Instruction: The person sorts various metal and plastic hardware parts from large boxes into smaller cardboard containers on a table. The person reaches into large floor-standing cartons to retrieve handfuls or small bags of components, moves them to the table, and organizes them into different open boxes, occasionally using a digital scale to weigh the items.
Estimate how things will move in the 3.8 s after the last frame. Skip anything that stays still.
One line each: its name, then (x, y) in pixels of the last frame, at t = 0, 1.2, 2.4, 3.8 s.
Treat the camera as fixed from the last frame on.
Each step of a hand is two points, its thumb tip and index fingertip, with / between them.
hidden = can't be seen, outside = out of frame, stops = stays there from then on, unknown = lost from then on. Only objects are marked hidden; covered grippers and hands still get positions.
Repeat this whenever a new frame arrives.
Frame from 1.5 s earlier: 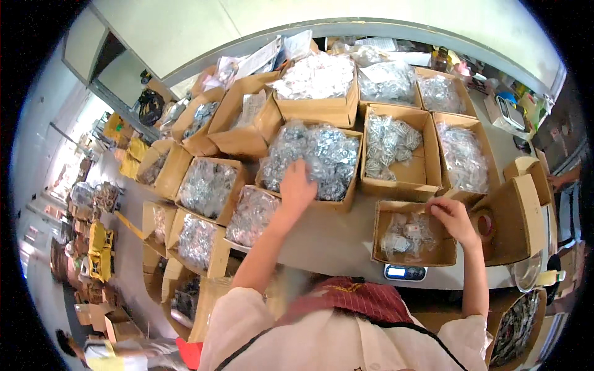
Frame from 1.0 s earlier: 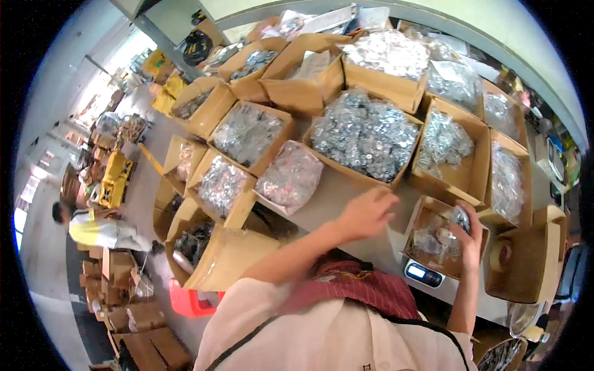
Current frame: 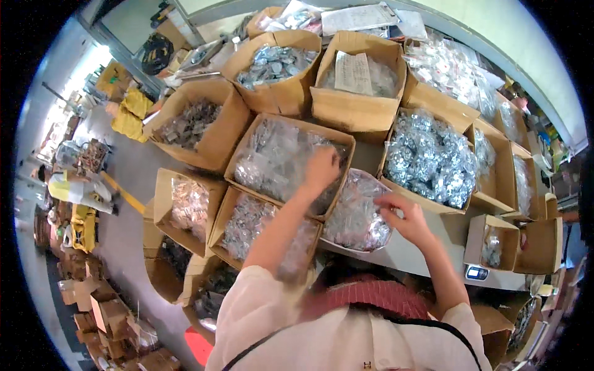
bunch of clear hardware bags: hidden (358, 202) (403, 226) (361, 202)
left hand: (336, 160)/(334, 155) (257, 152)/(255, 147) (232, 136)/(229, 137) (290, 232)/(293, 222)
right hand: (387, 212)/(381, 202) (365, 203)/(364, 200) (415, 223)/(413, 226) (367, 194)/(347, 195)

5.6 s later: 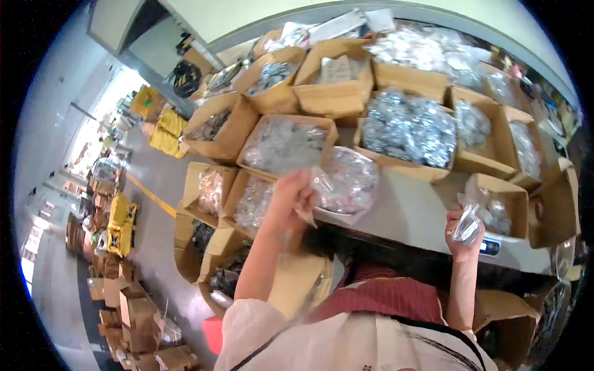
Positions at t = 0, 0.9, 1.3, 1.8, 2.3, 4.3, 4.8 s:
bunch of clear hardware bags: (468, 223) (513, 244) (517, 250) (536, 236) (513, 216) hidden hidden
small bag of screws: hidden hidden (287, 187) (463, 190) hidden hidden hidden
clear bags of black plastic parts: hidden hidden hidden hidden hidden (200, 225) (216, 247)
left hand: (308, 172)/(310, 179) (281, 197)/(276, 197) (288, 180)/(292, 180) (458, 183)/(456, 180) (479, 199)/(477, 191) (193, 230)/(196, 232) (258, 271)/(258, 264)
right hand: (474, 213)/(469, 206) (516, 241)/(515, 231) (517, 245)/(517, 237) (542, 229)/(540, 221) (526, 224)/(526, 217) (387, 215)/(390, 218) (404, 221)/(398, 222)

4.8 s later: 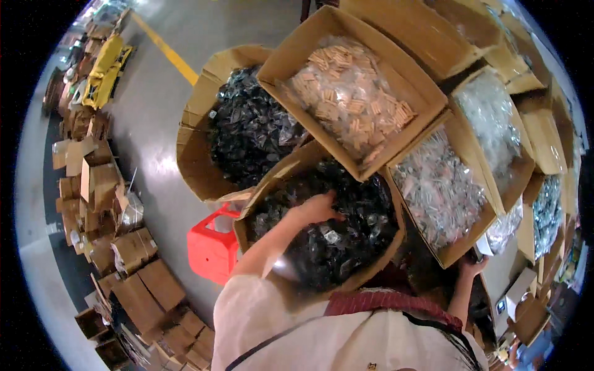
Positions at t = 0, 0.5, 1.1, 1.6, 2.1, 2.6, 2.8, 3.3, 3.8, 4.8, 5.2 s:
clear bags of black plastic parts: (283, 162) (318, 228) (526, 248) (547, 257) (555, 278) (536, 352) (525, 346) (511, 349) (511, 349) hidden hidden
small bag of black fittings: hidden hidden hidden hidden outside (516, 359) (516, 359) (516, 359) hidden hidden hidden
small bag of dark metal brackets: hidden hidden hidden hidden hidden hidden (472, 368) outside hidden hidden hidden
left hand: (331, 218)/(329, 205) (328, 240)/(341, 225) (537, 273)/(531, 258) (559, 264)/(549, 267) (569, 278)/(558, 282) unknown
right hand: (486, 253)/(476, 242) (474, 307)/(473, 298) (463, 363)/(463, 363) (443, 331)/(443, 334) outside (484, 366)/(483, 365) (469, 370)/outside outside unknown

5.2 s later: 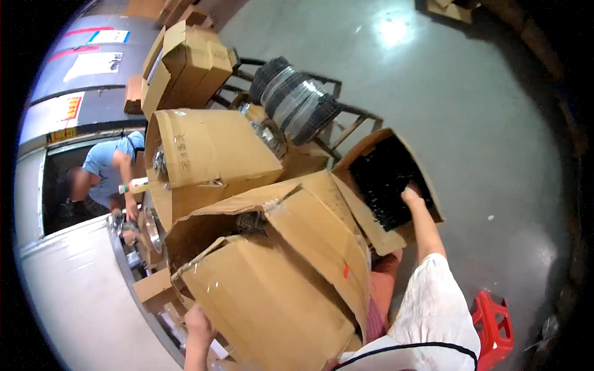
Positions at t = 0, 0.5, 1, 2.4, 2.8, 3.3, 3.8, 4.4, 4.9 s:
small bag of wooden dowels: (221, 341) (221, 341) (221, 341) (221, 341) (221, 341) (221, 341) (221, 341) (221, 341) (202, 351)
open carton of black parts: (265, 301) (252, 305) (254, 298) (225, 313) (225, 313) (225, 313) (225, 313) hidden hidden
bunch of thin black rods: hidden hidden hidden outside (197, 355) (121, 245) (165, 210) hidden hidden
left hand: (213, 308)/(212, 303) (213, 346)/(213, 341) (228, 342)/(229, 336) outside (189, 348)/(193, 340) (180, 330)/(180, 324) (193, 346)/(193, 342) (212, 364)/(212, 361) (223, 351)/(229, 345)
right hand: (406, 194)/(410, 185) (395, 196)/(397, 186) (385, 203)/(385, 203) outside (195, 345)/(196, 340) (127, 242)/(127, 240) (155, 203)/(154, 200) (164, 307)/(164, 301) (195, 314)/(205, 310)

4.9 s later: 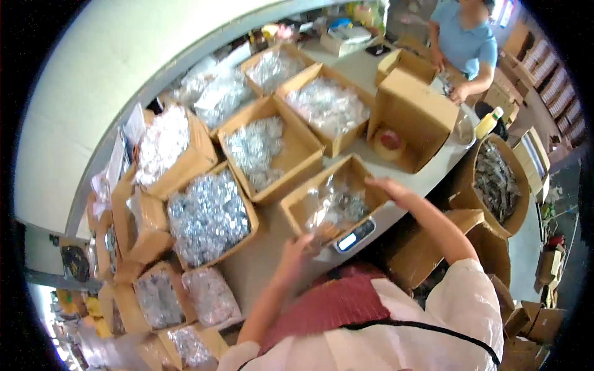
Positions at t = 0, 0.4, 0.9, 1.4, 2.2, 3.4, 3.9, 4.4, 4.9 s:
small cardboard tray with white outside: (334, 201) (331, 159) (434, 26) (418, 58) (411, 44) (335, 204) stops
small bag of wooden dowels: (307, 201) (292, 178) hidden hidden hidden hidden hidden hidden hidden
bag of round metal plates: hidden hidden hidden hidden hidden hidden hidden (96, 227) (150, 201)
left hand: (309, 237)/(311, 237) (226, 194)/(252, 174) (293, 233)/(283, 228) (290, 234)/(284, 229) (291, 220)/(289, 213) (143, 259)/(141, 252) (127, 232)/(128, 231) (93, 227)/(94, 228) (142, 189)/(143, 188)
right hand: (372, 182)/(365, 189) (405, 180)/(379, 171) (464, 55)/(453, 58) (423, 82)/(442, 64) (493, 84)/(481, 77) (401, 157)/(398, 146) unknown

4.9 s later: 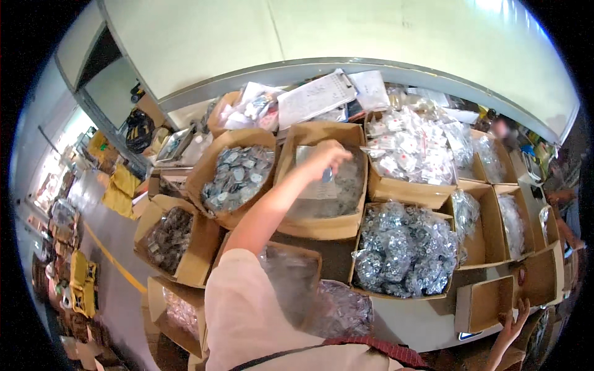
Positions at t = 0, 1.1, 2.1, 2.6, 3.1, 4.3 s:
bag of round metal plates: (328, 171) hidden (470, 305) stops
small clear bag of metal parts: hidden hidden hidden hidden (485, 166) (480, 305)
left hand: (342, 156)/(341, 155) (375, 137)/(374, 137) (466, 177)/(469, 170) (480, 158)/(480, 157) (487, 168)/(484, 167) (515, 215)/(514, 217)
right hand: (516, 312)/(529, 300) (513, 345)/(521, 338) (508, 365)/(511, 360) (501, 366)/(503, 364) outside/(497, 369) (506, 364)/(508, 359)

